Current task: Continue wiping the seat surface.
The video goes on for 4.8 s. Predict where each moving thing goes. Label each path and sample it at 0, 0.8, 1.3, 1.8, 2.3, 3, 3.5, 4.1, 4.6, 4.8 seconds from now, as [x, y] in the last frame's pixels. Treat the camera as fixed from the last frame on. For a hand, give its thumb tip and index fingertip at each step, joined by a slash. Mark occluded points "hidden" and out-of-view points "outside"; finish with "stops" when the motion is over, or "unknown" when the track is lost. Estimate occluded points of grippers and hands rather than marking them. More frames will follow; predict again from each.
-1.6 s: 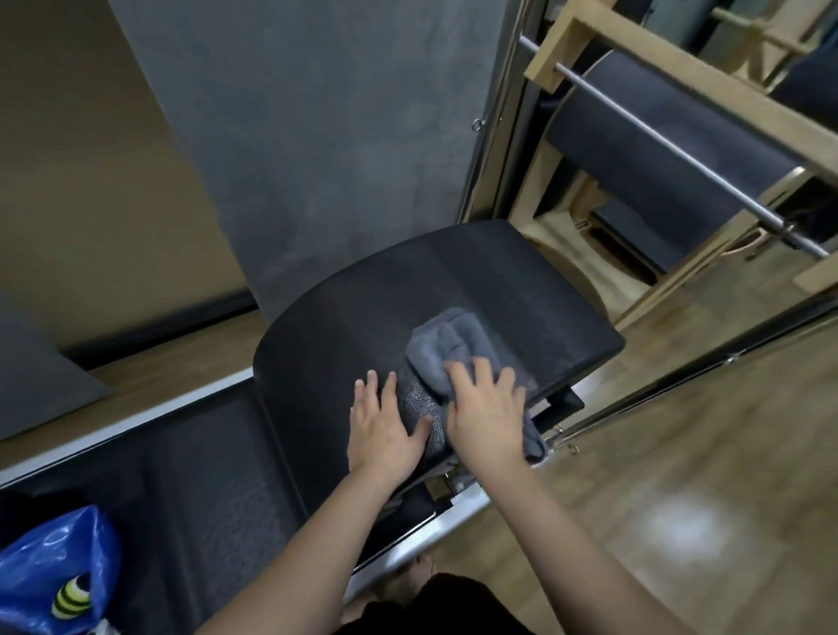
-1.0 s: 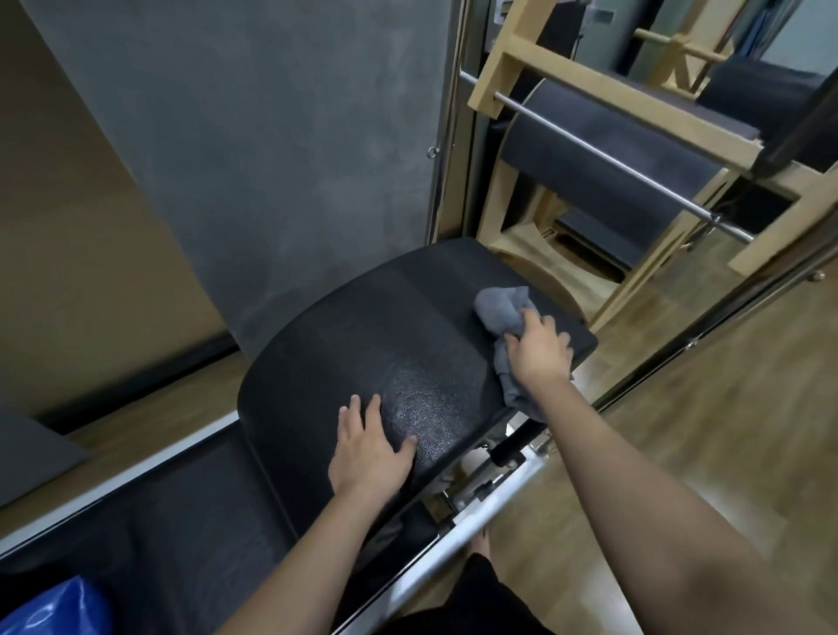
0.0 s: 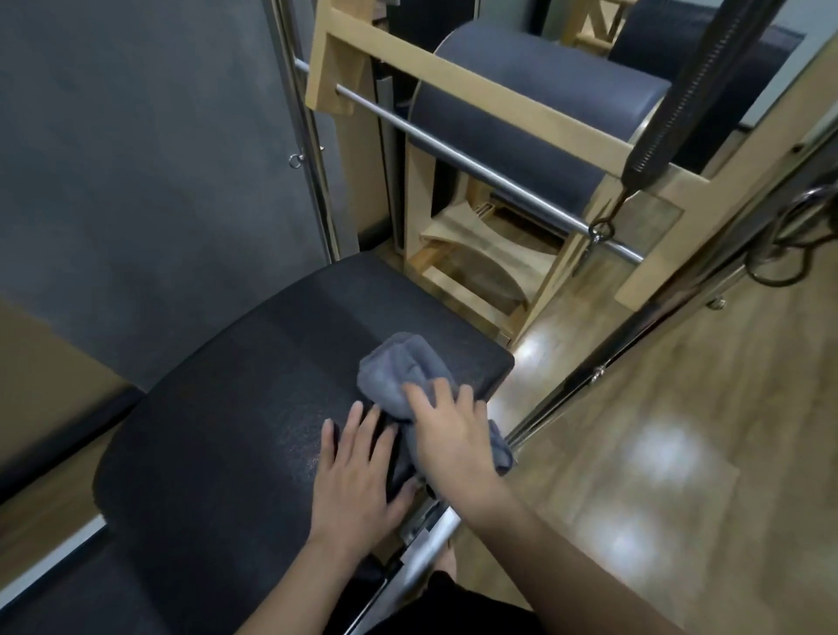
gray towel: [416, 386] [418, 362] [387, 367] [422, 316] [394, 313] [370, 300] [313, 303] [326, 282] [345, 280] [344, 284]
left hand: [410, 482]/[387, 435] [409, 484]/[387, 440] [411, 480]/[386, 437] [415, 477]/[390, 435] [414, 478]/[391, 436] [415, 480]/[391, 434] [415, 481]/[392, 434] [407, 471]/[390, 433] [346, 455]/[322, 426] [299, 457]/[243, 438]
right hand: [425, 424]/[417, 392] [433, 383]/[425, 345] [397, 400]/[382, 366] [417, 327]/[415, 309] [398, 320]/[400, 295] [381, 304]/[378, 285] [322, 332]/[308, 305] [331, 297]/[321, 274] [351, 281]/[350, 270] [346, 292]/[342, 276]

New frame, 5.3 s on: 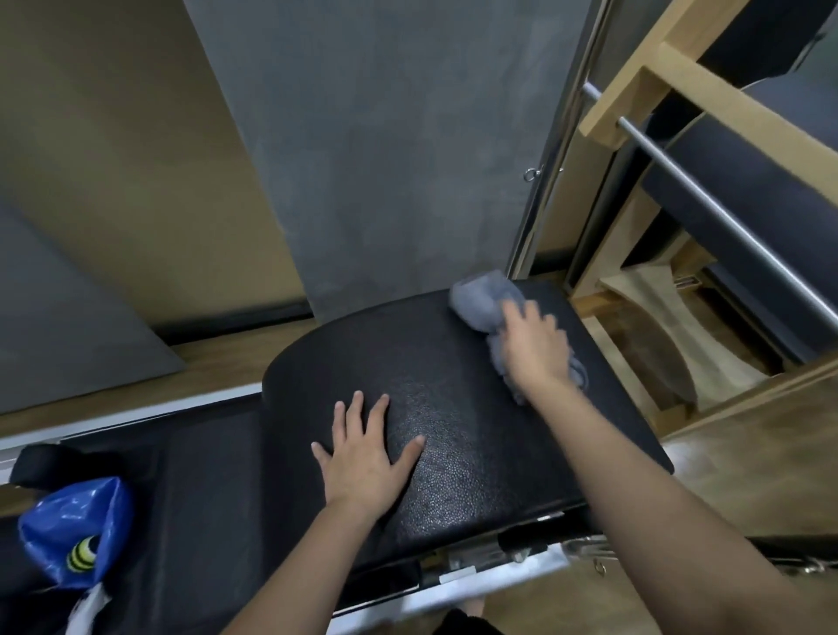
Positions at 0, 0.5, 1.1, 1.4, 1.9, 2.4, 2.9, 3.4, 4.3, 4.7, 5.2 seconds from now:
gray towel: [496, 321] [417, 356] [431, 331] [442, 326] [349, 345] [460, 304] [381, 334] [362, 395] [502, 381] [436, 404] [513, 400]
left hand: [421, 435]/[383, 395] [418, 432]/[384, 395] [408, 433]/[383, 395] [396, 437]/[382, 397] [356, 436]/[337, 402] [344, 444]/[333, 407] [328, 442]/[327, 412] [324, 440]/[325, 417] [350, 419]/[329, 399] [385, 419]/[381, 386] [463, 456]/[440, 405]
right hand: [506, 332]/[511, 313] [427, 383]/[420, 356] [434, 366]/[429, 336] [449, 341]/[451, 316] [359, 373]/[349, 361] [452, 318]/[459, 295] [386, 358]/[387, 330] [372, 441]/[368, 410] [505, 402]/[512, 376] [439, 458]/[431, 424] [504, 449]/[509, 411]

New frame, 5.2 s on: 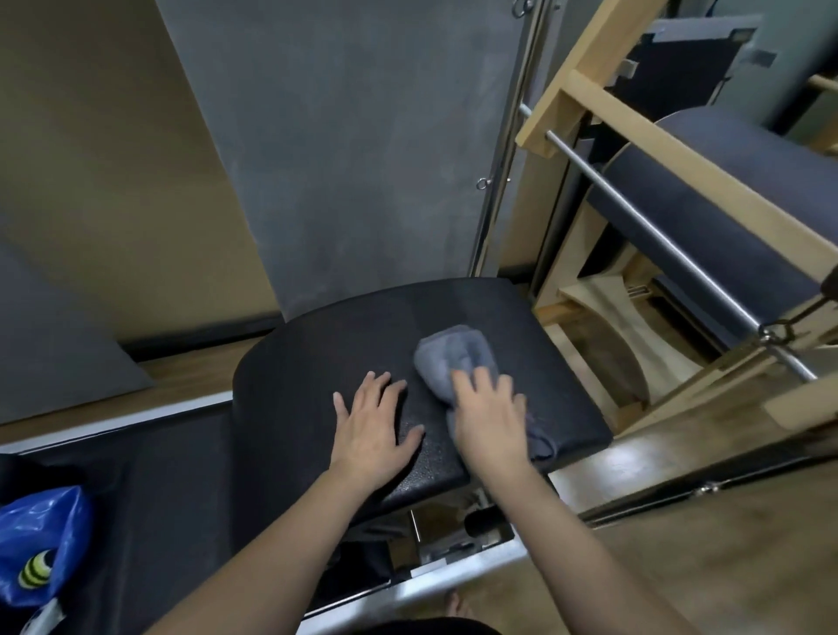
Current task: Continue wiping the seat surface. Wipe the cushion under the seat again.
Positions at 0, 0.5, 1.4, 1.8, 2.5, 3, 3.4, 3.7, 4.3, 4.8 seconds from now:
gray towel: [465, 373] [564, 372] [480, 406] [553, 377] [430, 364] [350, 396] [268, 453] [246, 432] [238, 508] [235, 506]
left hand: [421, 425]/[400, 382] [437, 433]/[411, 394] [440, 432]/[407, 399] [415, 422]/[393, 393] [286, 455]/[262, 444] [223, 459]/[214, 461] [190, 453]/[204, 454] [196, 454]/[216, 452] [174, 506]/[196, 498] [153, 507]/[171, 495]
right hand: [458, 417]/[461, 383] [549, 377]/[563, 359] [476, 448]/[475, 417] [543, 392]/[546, 365] [422, 392]/[419, 364] [363, 426]/[356, 406] [266, 496]/[257, 484] [256, 450]/[253, 442] [203, 541]/[217, 534] [186, 555]/[178, 537]

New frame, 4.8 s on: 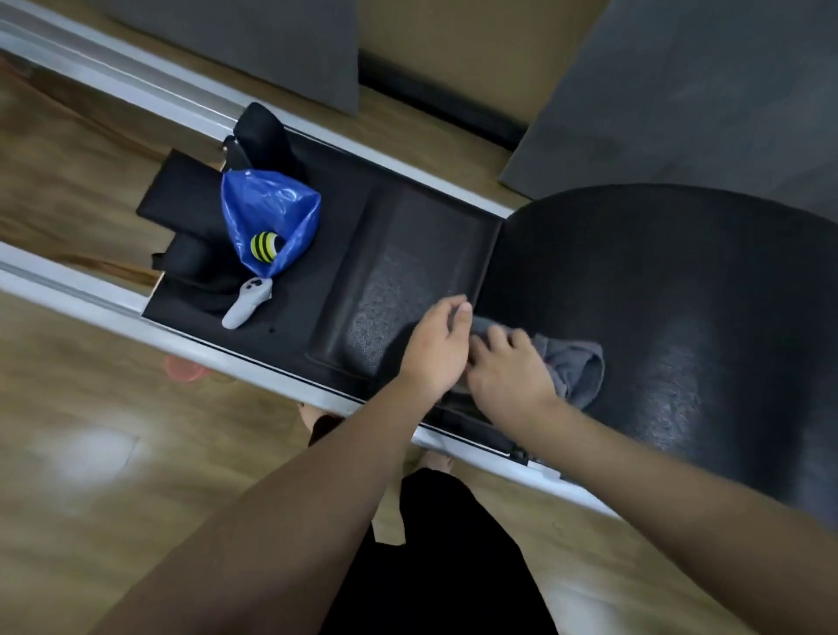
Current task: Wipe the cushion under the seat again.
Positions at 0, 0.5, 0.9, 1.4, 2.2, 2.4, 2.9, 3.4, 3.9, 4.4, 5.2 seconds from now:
gray towel: [540, 363] [531, 260] [466, 299] [414, 305] [432, 320] [437, 277] [375, 290] [445, 218] [450, 287] [445, 318] [482, 340]
left hand: [464, 305]/[467, 297] [448, 272]/[447, 263] [405, 268]/[405, 263] [360, 262]/[353, 254] [352, 263]/[352, 256] [350, 260]/[354, 257] [323, 245]/[332, 256] [326, 246]/[336, 252] [330, 242]/[339, 251] [337, 244]/[344, 252] [410, 277]/[403, 252]
right hand: [471, 371]/[458, 342] [479, 264]/[478, 247] [455, 286]/[457, 265] [396, 332]/[406, 298] [410, 349]/[430, 319] [422, 293]/[441, 268] [357, 324]/[358, 290] [433, 239]/[439, 211] [433, 301]/[451, 277] [436, 344]/[443, 314] [459, 355]/[462, 356]

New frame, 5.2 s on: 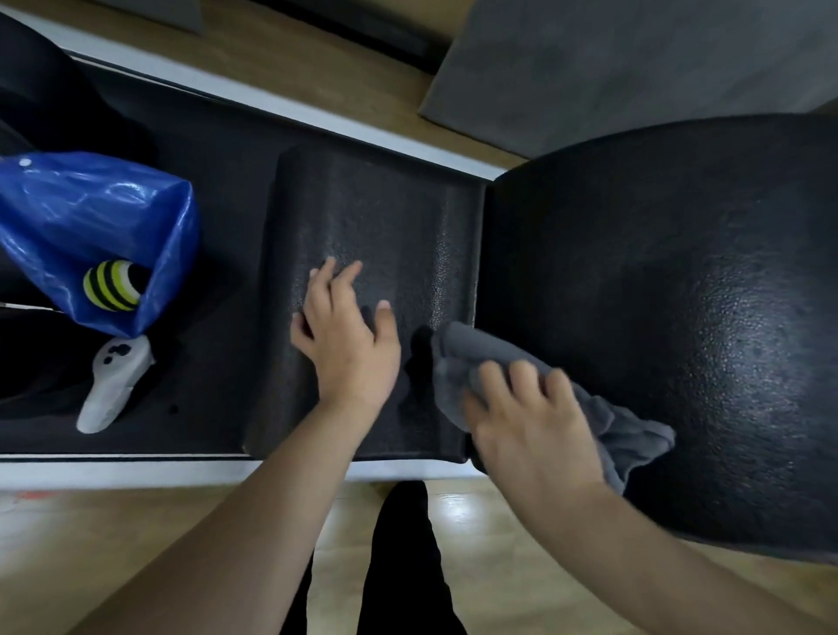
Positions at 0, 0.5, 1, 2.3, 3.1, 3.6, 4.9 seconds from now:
gray towel: [524, 389] [593, 274] [583, 218] [345, 201] [266, 309] [372, 272] [374, 351]
left hand: [382, 305]/[359, 267] [359, 315]/[307, 269] [339, 315]/[287, 270] [258, 341]/[250, 326] [193, 368]/[241, 357] [277, 343]/[256, 338] [270, 345]/[249, 338]
right hand: [502, 426]/[495, 413] [600, 327]/[577, 293] [577, 240]/[566, 196] [343, 222]/[337, 166] [241, 342]/[236, 321] [375, 309]/[369, 257] [367, 387]/[371, 337]

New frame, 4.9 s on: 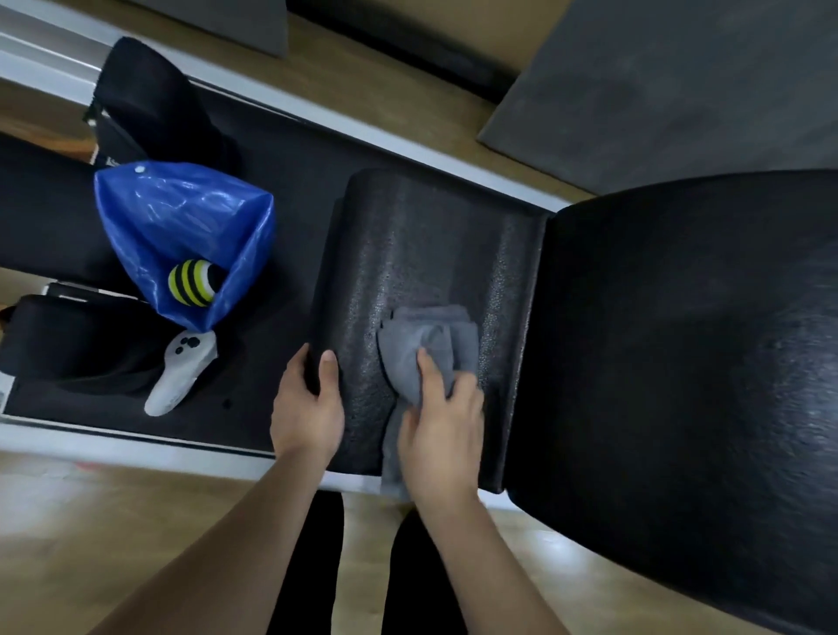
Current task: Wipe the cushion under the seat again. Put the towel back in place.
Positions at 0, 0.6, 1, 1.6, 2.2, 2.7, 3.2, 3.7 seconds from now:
gray towel: [424, 369] [573, 506] outside outside outside outside outside [555, 491]
left hand: [325, 353]/[304, 344] [424, 372]/[403, 357] [739, 550]/[716, 489] outside outside outside outside [549, 485]/[544, 470]
right hand: [414, 404]/[422, 356] [545, 578]/[552, 510] outside outside outside outside outside [568, 485]/[564, 474]

